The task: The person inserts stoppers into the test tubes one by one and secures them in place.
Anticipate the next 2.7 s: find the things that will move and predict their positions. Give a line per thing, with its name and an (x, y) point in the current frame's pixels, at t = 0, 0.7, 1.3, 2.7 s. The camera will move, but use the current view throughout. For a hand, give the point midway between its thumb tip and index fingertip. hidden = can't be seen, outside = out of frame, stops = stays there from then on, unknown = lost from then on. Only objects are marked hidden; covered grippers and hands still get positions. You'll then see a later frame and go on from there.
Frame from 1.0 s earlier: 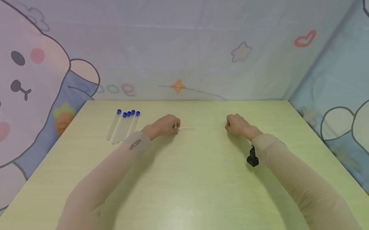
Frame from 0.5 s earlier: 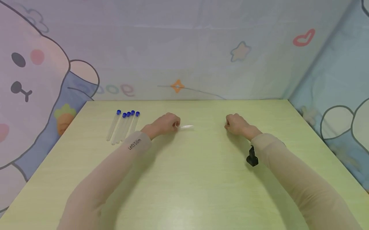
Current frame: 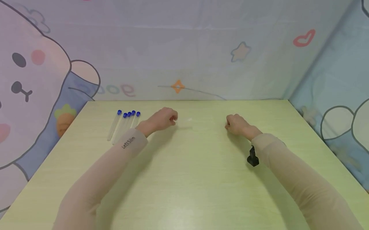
clear test tube: (182, 120) (179, 110) (179, 108) (181, 107)
left hand: (174, 122) (171, 114) (169, 113) (173, 112)
right hand: (224, 126) (223, 125) (220, 117) (209, 104)

